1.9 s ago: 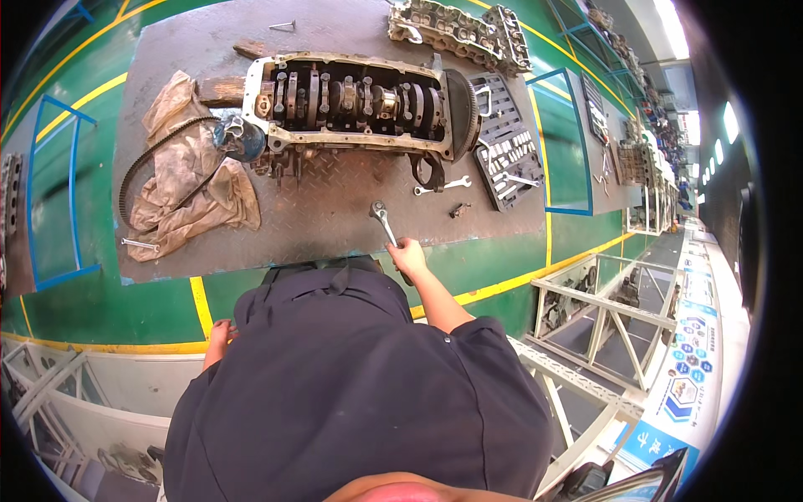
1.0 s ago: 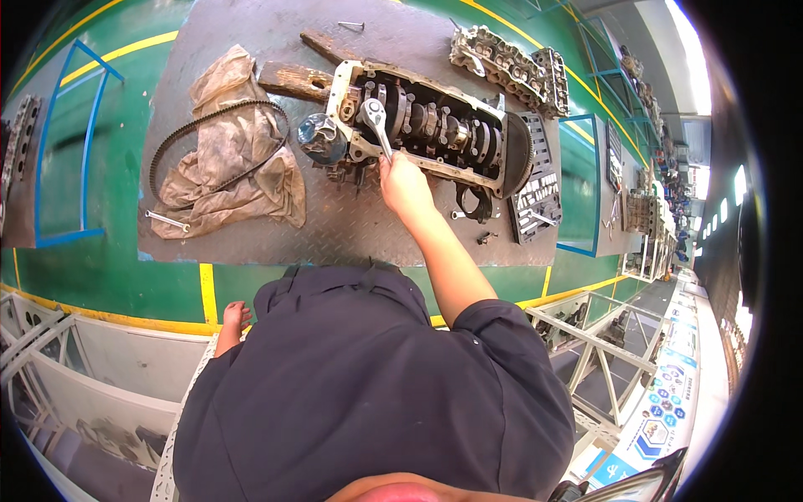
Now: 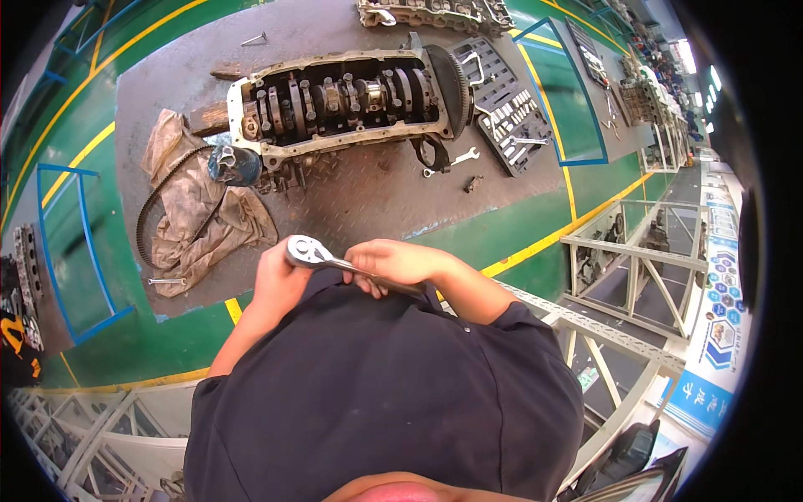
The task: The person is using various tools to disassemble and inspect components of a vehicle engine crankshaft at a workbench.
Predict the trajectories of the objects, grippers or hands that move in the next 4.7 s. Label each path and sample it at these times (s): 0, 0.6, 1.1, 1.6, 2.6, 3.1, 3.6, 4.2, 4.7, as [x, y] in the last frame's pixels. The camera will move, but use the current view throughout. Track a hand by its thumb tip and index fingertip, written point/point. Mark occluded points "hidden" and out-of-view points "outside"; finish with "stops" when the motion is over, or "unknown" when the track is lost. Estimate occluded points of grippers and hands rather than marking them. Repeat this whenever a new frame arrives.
ratchet wrench with dark grip: [351, 267] [503, 207] [480, 230] [488, 222] [493, 270] [495, 237] [512, 229] [530, 215] [525, 212]
chrome socket: [294, 256] [401, 210] [507, 204] [368, 251] [257, 120] [366, 112] [530, 134] [567, 148] [416, 218]
left hand: [314, 253]/[313, 246] [396, 210]/[394, 213] [478, 209]/[475, 182] [365, 245]/[352, 242] [259, 123]/[246, 116] [276, 117]/[256, 115] [507, 148]/[483, 114] [538, 152]/[535, 123] [407, 227]/[402, 221]
right hand: [346, 267]/[358, 278] [499, 174]/[490, 202] [475, 223]/[482, 239] [480, 217]/[487, 233] [489, 265]/[490, 280] [490, 235]/[491, 248] [506, 229]/[507, 238] [523, 212]/[524, 223] [525, 209]/[526, 218]

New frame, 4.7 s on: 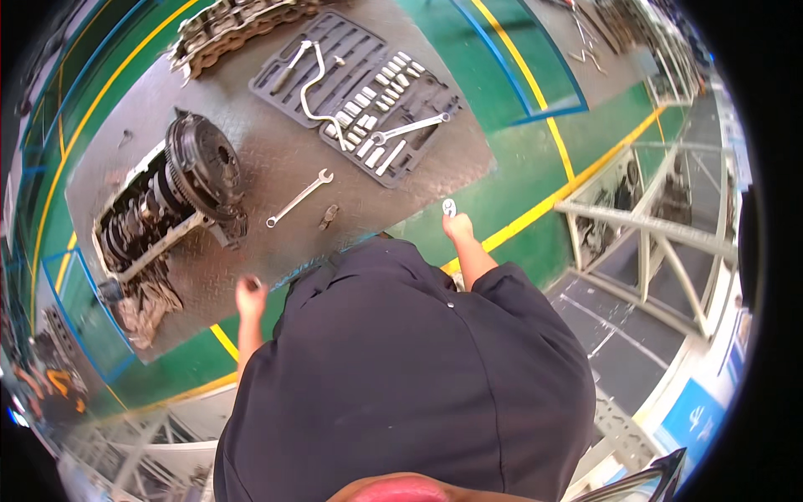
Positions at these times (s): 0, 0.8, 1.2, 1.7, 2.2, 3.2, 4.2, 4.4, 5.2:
ratchet wrench with dark grip: [450, 213] [447, 246] [454, 275] [447, 291] [443, 249] [404, 302] [345, 271] [337, 295] [136, 265]
chrome socket: [251, 285] [318, 188] [358, 106] [372, 92] hidden hidden hidden hidden hidden
chrome socket: hidden [357, 134] [357, 134] [377, 126] [239, 198] [102, 256] hidden hidden hidden
left hand: [264, 285]/[255, 281] [324, 194]/[318, 191] [366, 114]/[353, 104] [371, 129]/[366, 123] [246, 195]/[254, 177] [118, 256]/[112, 247] [114, 253]/[100, 239] [151, 299]/[140, 285] [243, 373]/[245, 369]
right hand: [446, 211]/[454, 219] [442, 245]/[444, 253] [449, 272]/[448, 279] [444, 287]/[442, 295] [434, 245]/[437, 254] [390, 301]/[401, 305] [337, 273]/[350, 271] [316, 278]/[322, 283] [104, 246]/[121, 258]

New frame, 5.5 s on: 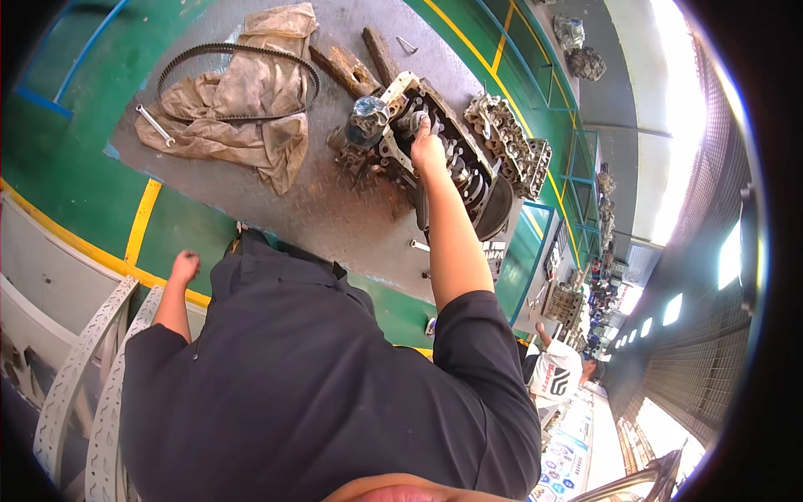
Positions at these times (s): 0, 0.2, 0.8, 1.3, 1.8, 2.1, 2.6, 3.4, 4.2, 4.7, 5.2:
ratchet wrench with dark grip: [420, 173] [419, 173] [408, 178] [440, 151] [414, 177] [438, 152] [441, 160] [445, 172] [439, 175] [406, 243] [423, 308]
chrome socket: hidden hidden hidden hidden hidden hidden hidden [415, 128] [416, 122] [432, 184] [406, 242]
left hand: [197, 255]/[198, 252] [211, 223]/[212, 220] [225, 208]/[225, 209] [203, 239]/[204, 240] [228, 207]/[231, 205] [219, 218]/[221, 215] [211, 225]/[214, 222] [208, 232]/[210, 229] [206, 229]/[208, 224] [360, 206]/[359, 197] [376, 236]/[374, 229]
right hand: [422, 113]/[415, 142] [427, 119]/[421, 141] [428, 121]/[409, 146] [426, 115]/[426, 132] [429, 119]/[413, 141] [427, 116]/[426, 132] [403, 109]/[414, 104] [408, 116]/[417, 113] [418, 109]/[428, 107] [421, 195]/[424, 196] [447, 278]/[447, 278]

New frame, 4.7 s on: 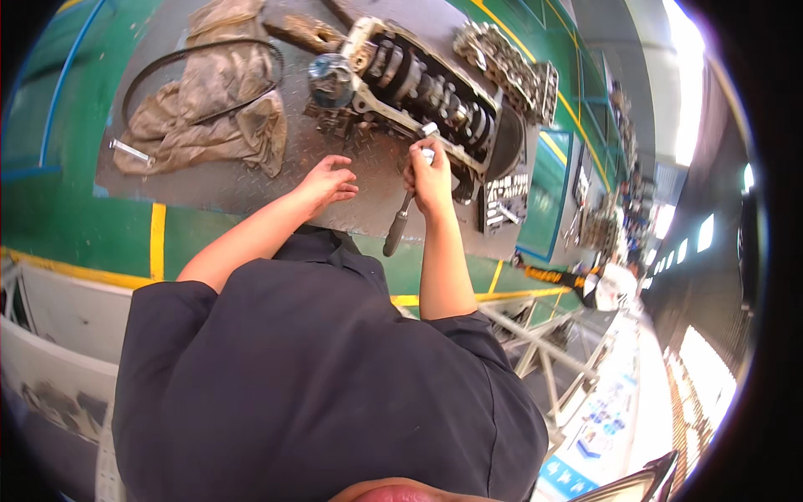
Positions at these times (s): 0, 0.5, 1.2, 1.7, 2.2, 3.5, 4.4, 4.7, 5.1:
ratchet wrench with dark grip: [409, 201] [445, 265] [456, 295] [450, 279] [446, 288] [464, 288] [484, 284] [468, 286] [470, 295]
chrome socket: [428, 129] [416, 196] [398, 220] [460, 114] [456, 116] [531, 250] [557, 239] [558, 240] [505, 220]
left hand: [351, 171]/[349, 162] [381, 196]/[379, 189] [406, 210]/[404, 211] [467, 124]/[468, 112] [463, 130]/[462, 116] [539, 255]/[543, 230] [560, 247]/[560, 232] [562, 247]/[557, 231] [507, 223]/[504, 212]
right hand: [414, 145]/[417, 146] [466, 228]/[466, 228] [466, 266]/[465, 267] [461, 247]/[460, 249] [459, 255]/[457, 257] [477, 259]/[477, 261] [481, 266]/[481, 268] [470, 273]/[468, 274] [473, 270]/[471, 271]

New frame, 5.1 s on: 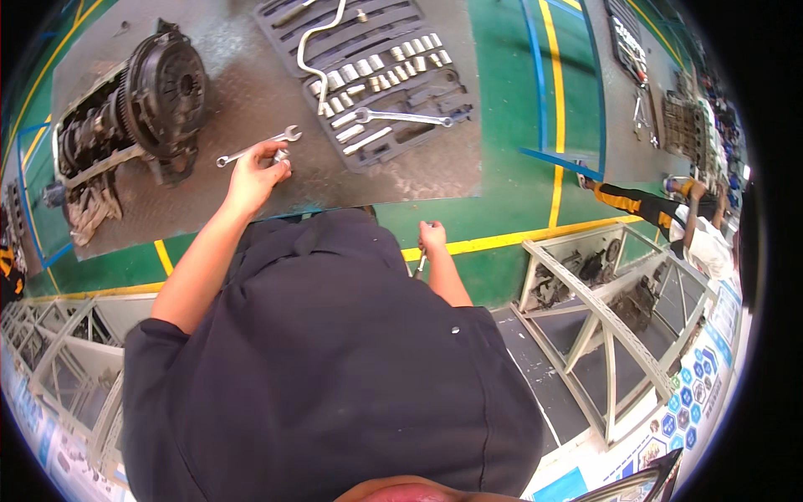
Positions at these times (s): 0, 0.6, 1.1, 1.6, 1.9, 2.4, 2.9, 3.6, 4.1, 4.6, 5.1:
ratchet wrench with dark grip: [423, 259] [423, 302] [424, 277] [420, 288] [418, 294] [401, 283] [356, 300] [393, 301] [421, 301] [415, 299] [423, 262]
chrome socket: [281, 157] [359, 99] [357, 90] stops
chrome socket: hidden hidden [344, 102] [347, 102] [356, 101] [165, 182] [139, 109] [183, 188] [333, 100] [354, 101] [354, 101]
chrome socket: hidden hidden hidden hidden hidden hidden hidden hidden hidden [341, 99] [272, 109]
left hand: [291, 160]/[290, 140] [348, 101]/[360, 88] [347, 110]/[341, 93] [347, 106]/[344, 92] [353, 107]/[349, 101] [161, 191]/[155, 175] [138, 116]/[137, 103] [194, 193]/[197, 177] [340, 104]/[334, 86] [345, 103]/[335, 86] [276, 121]/[272, 103]
right hand: [421, 220]/[428, 220] [427, 269]/[430, 271] [429, 240]/[432, 243] [423, 251]/[426, 254] [421, 260]/[425, 261] [398, 252]/[404, 254] [355, 283]/[360, 286] [366, 276]/[377, 275] [430, 271]/[434, 272] [420, 276]/[422, 277] [428, 223]/[433, 225]

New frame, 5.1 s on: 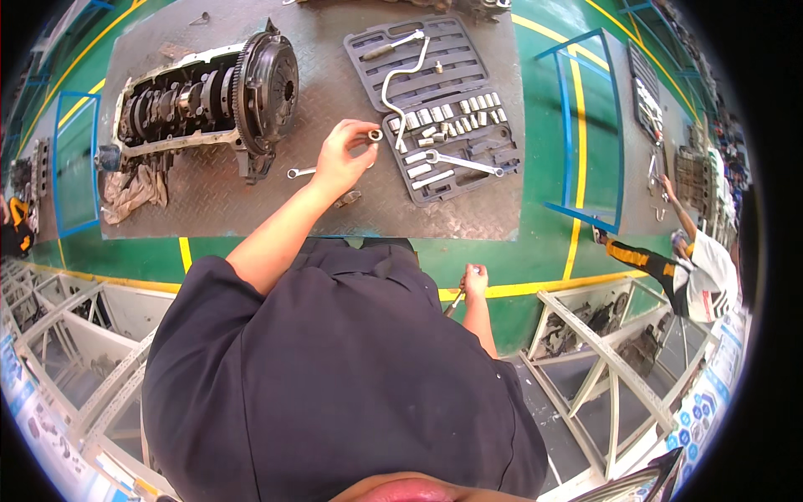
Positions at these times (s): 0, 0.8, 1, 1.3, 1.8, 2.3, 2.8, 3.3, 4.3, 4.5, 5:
ratchet wrench with dark grip: [459, 296] [449, 328] [451, 314] [446, 309] [426, 335] [431, 327] [430, 324] [446, 289] [397, 295] [386, 297] [150, 256]
chrome socket: [375, 134] [396, 138] hidden hidden hidden hidden hidden hidden hidden hidden hidden
chrome socket: [465, 107] [465, 107] [465, 107] [465, 107] [465, 107] [476, 103] [441, 112] [327, 172] [247, 102] [218, 107] [146, 227]
left hand: [376, 145]/[376, 128] [400, 152]/[401, 136] [409, 150]/[410, 133] [489, 105]/[487, 87] [484, 104]/[487, 89] [484, 106]/[492, 90] [448, 118]/[449, 115] [313, 168]/[329, 160] [237, 108]/[236, 93] [204, 122]/[199, 103] [131, 243]/[124, 231]
right hand: [468, 262]/[471, 264] [458, 303]/[460, 304] [465, 284]/[466, 286] [458, 282]/[459, 286] [438, 311]/[438, 314] [444, 301]/[446, 304] [441, 302]/[443, 305] [448, 259]/[453, 260] [393, 299]/[400, 301] [383, 271]/[390, 272] [128, 210]/[139, 220]

